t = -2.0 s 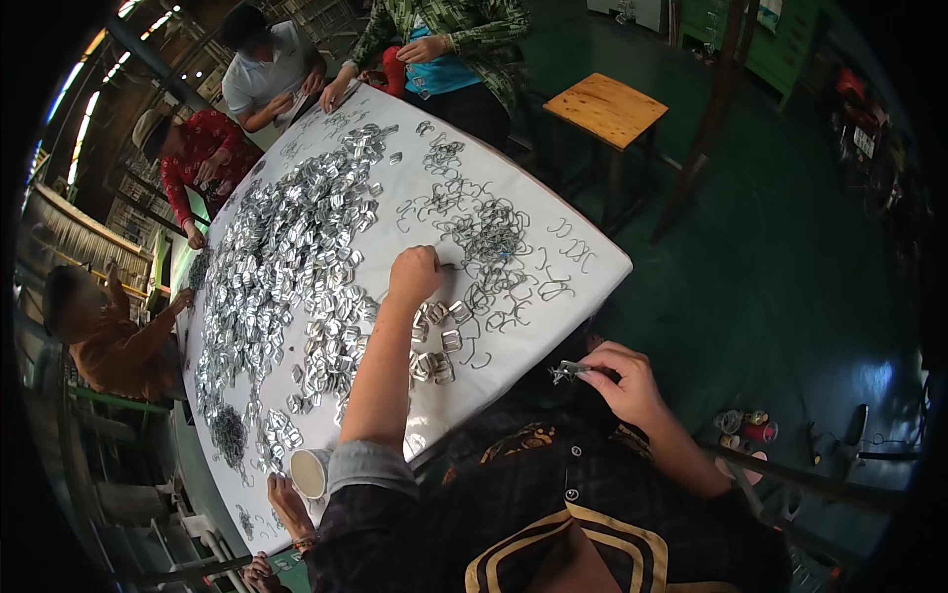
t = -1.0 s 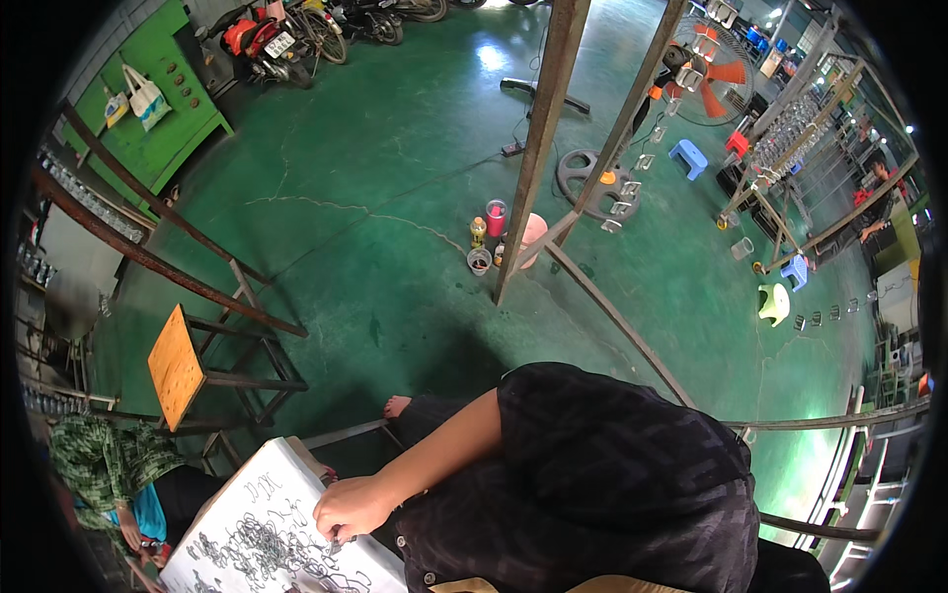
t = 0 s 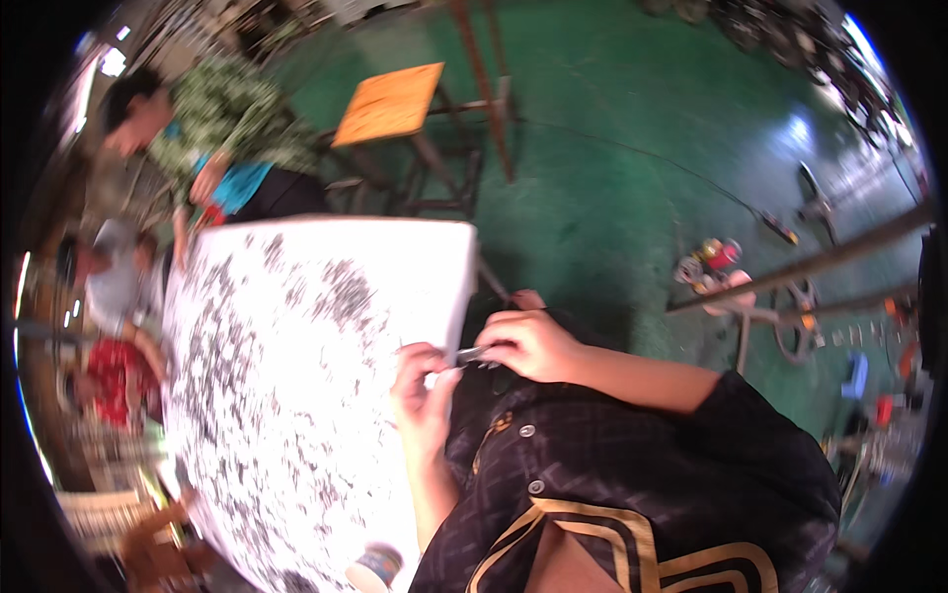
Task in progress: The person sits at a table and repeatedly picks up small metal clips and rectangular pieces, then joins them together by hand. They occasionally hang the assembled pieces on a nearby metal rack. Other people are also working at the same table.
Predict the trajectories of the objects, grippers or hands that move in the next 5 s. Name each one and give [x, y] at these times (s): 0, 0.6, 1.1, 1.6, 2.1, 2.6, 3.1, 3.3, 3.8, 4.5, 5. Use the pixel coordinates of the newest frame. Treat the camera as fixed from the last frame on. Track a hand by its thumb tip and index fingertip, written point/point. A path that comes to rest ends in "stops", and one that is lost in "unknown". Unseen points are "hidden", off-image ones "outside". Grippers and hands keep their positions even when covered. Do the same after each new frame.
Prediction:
chain of linked metal buckles and hooks: [471, 357] [482, 371] [480, 388] [471, 387] [461, 379] [462, 371] [465, 362] [469, 366] [461, 355] [470, 371] [474, 390]
silver rectangular buckle: [370, 396] [370, 396] [370, 396] [389, 373] [443, 376] [458, 358] [458, 354] [461, 352] [455, 353] hidden hidden
curved wire hook: [449, 360] [479, 370] [478, 385] [469, 384] [457, 377] hidden hidden hidden hidden hidden hidden
curved wire hook: hidden hidden hidden hidden hidden hidden [325, 373] [321, 356] [382, 355] [470, 369] [473, 388]
left hand: [457, 373]/[445, 369] [479, 378]/[469, 378] [487, 393]/[473, 396] [479, 394]/[465, 399] [478, 379]/[466, 387] [373, 378]/[366, 369] [332, 376]/[331, 371] [322, 360]/[321, 356] [377, 353]/[377, 355] [473, 381]/[462, 383] [478, 398]/[468, 405]
right hand: [487, 356]/[484, 348] [492, 371]/[489, 361] [407, 396]/[391, 387] [402, 368]/[401, 361] [465, 366]/[462, 359] [476, 351]/[475, 343] [476, 347]/[475, 338] [481, 345]/[480, 336] [475, 346]/[472, 339] [449, 335]/[447, 331] [373, 388]/[369, 371]

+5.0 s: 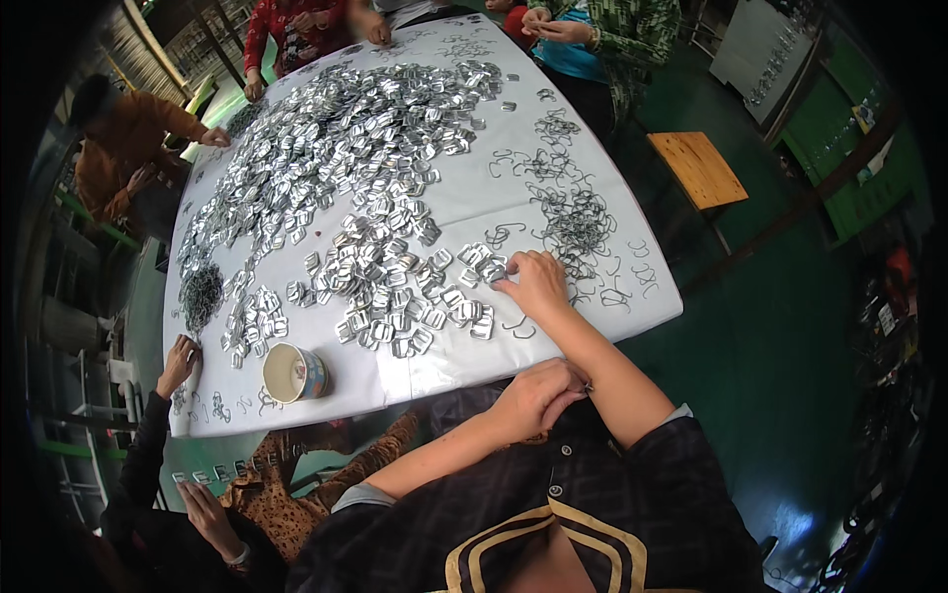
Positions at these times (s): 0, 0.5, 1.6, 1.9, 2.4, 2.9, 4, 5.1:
chain of linked metal buckles and hooks: [585, 388] [580, 360] [588, 365] [597, 367] [593, 365] [584, 355] [586, 373] [570, 362]
silver rectangular buckle: [496, 274] [576, 327] [628, 358] [633, 359] [636, 352] [613, 344] hidden hidden
silver rectangular buckle: [470, 277] [470, 277] [470, 277] [470, 277] [470, 277] [470, 277] [470, 277] [567, 337]
curved wire hook: [587, 387] [580, 354] hidden hidden hidden hidden hidden hidden
curved wire hook: hidden hidden hidden [532, 261] [560, 321] [565, 317] [588, 368] [568, 357]
left hand: [577, 394]/[572, 391] [570, 370]/[567, 366] [511, 310]/[505, 312] [529, 273]/[523, 274] [551, 321]/[550, 319] [554, 325]/[550, 324] [575, 383]/[575, 375] [561, 370]/[558, 360]
right hand: [499, 284]/[514, 273] [579, 339]/[578, 331] [611, 368]/[614, 360] [615, 370]/[618, 363] [611, 368]/[614, 362] [600, 358]/[604, 352] [595, 364]/[598, 358] [574, 343]/[574, 337]

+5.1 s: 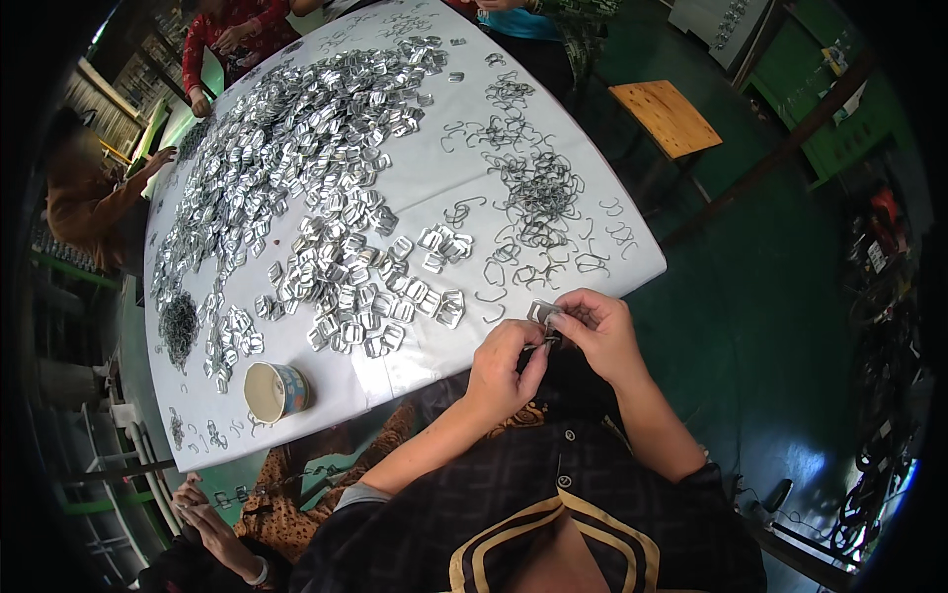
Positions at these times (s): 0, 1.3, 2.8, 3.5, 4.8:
chain of linked metal buckles and hooks: [550, 339] [561, 336] [569, 363] [554, 362] [594, 331]
silver rectangular buckle: [542, 314] [570, 335] hidden hidden hidden
silver rectangular buckle: [450, 316] [450, 316] [450, 316] [522, 292] [611, 325]
curved wire hook: [456, 215] [457, 212] [573, 359] [566, 361] hidden
left hand: [541, 348]/[537, 339] [450, 217]/[450, 215] [564, 369]/[561, 365] [549, 369]/[545, 365] [503, 251]/[502, 249]
right hand: [551, 318]/[551, 312] [576, 341]/[581, 333] [556, 314]/[552, 308] [522, 299]/[522, 295] [613, 330]/[611, 327]

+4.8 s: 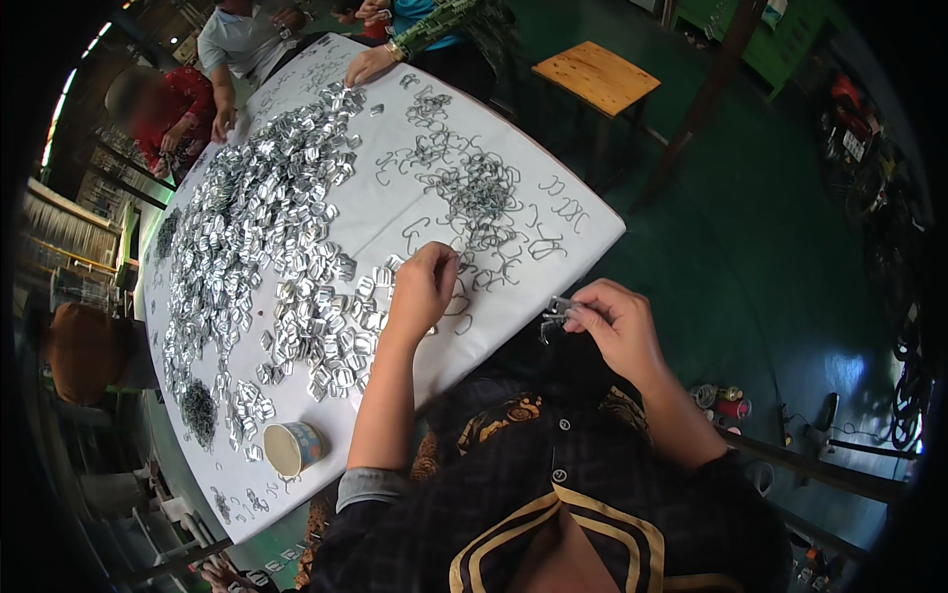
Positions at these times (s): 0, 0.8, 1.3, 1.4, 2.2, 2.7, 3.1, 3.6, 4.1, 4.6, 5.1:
chain of linked metal buckles and hooks: [557, 316] [555, 312] [549, 360] [547, 365] [527, 341] [546, 324] [565, 331] [581, 322] [576, 327] [582, 325] [584, 321]
silver rectangular buckle: [421, 324] [421, 324] [421, 324] [423, 326] [535, 311] [559, 311] [578, 317] [591, 315] [592, 317] [594, 316] [602, 314]
curved wire hook: [453, 258] [550, 300] [552, 357] [550, 361] [529, 332] hidden hidden hidden hidden hidden hidden
small tangle of wire hooks: hidden hidden hidden hidden hidden hidden hidden hidden [482, 191] [482, 191] [454, 199]
left hand: [454, 264]/[453, 263] [545, 305]/[542, 298] [538, 366]/[534, 361] [533, 369]/[530, 365] [523, 348]/[520, 339] [469, 290]/[470, 282] [407, 232]/[409, 230] [403, 239]/[401, 239] [452, 300]/[451, 298] [482, 248]/[482, 244] [442, 203]/[449, 194]
right hand: [575, 309]/[573, 306] [563, 314]/[565, 308] [479, 326]/[463, 310] [453, 333]/[433, 319] [541, 318]/[539, 318] [569, 318]/[573, 315] [588, 320]/[592, 316] [595, 323]/[599, 317] [597, 324]/[600, 320] [596, 324]/[603, 318] [603, 324]/[610, 318]

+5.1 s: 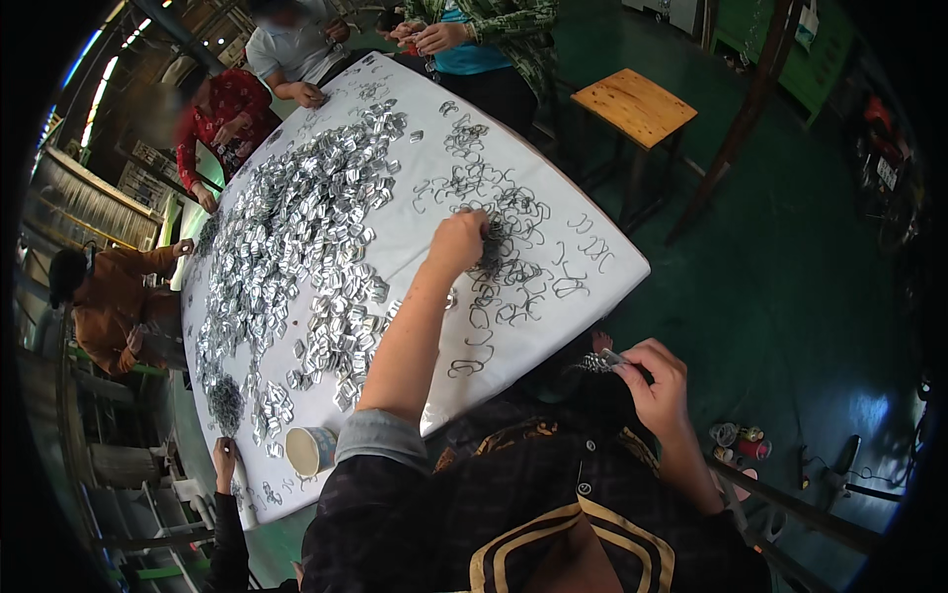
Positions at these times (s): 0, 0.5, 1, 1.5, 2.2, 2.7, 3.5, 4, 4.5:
chain of linked metal buckles and hooks: [598, 362] [597, 360] [600, 356] [601, 348] [599, 345] [600, 345] [600, 350] [616, 337] [632, 348]
silver rectangular buckle: [613, 357] [609, 354] [607, 351] [607, 343] [609, 334] [609, 339] [611, 341] [627, 327] [644, 342]
curved wire hook: hidden hidden hidden hidden hidden hidden [497, 214] [568, 280] [638, 330]
small tangle of wire hooks: [487, 230] [423, 227] stops
left hand: [476, 232]/[483, 224] [482, 234]/[484, 229] [513, 230]/[510, 230] [524, 233]/[520, 230] [513, 249]/[515, 253] [463, 233]/[469, 225] [490, 221]/[492, 222] [559, 272]/[558, 269] [629, 339]/[629, 331]
right hand: [616, 365]/[623, 360] [612, 363]/[619, 356] [613, 360]/[620, 353] [612, 350]/[619, 345] [612, 340]/[619, 337] [614, 343]/[619, 342] [616, 346]/[622, 343] [629, 336]/[631, 333] [635, 347]/[642, 341]

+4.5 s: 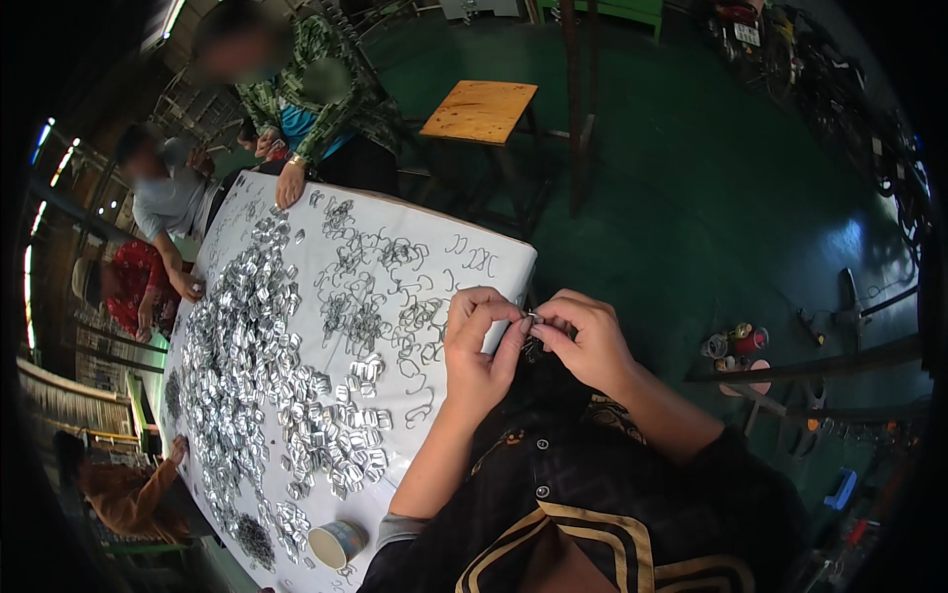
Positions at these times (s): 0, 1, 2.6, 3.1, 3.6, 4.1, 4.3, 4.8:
chain of linked metal buckles and hooks: [532, 329] [682, 241] hidden hidden hidden hidden hidden hidden
silver rectangular buckle: [533, 319] [844, 221] hidden hidden hidden hidden hidden hidden
curved wire hook: [526, 311] [865, 197] hidden hidden hidden hidden hidden hidden
left hand: [524, 323]/[517, 317] [538, 294]/[536, 279] [492, 305]/[497, 287] [499, 294]/[499, 275] [501, 300]/[503, 282] stops
right hand: [535, 327]/[540, 318] [844, 231]/[846, 231] unknown

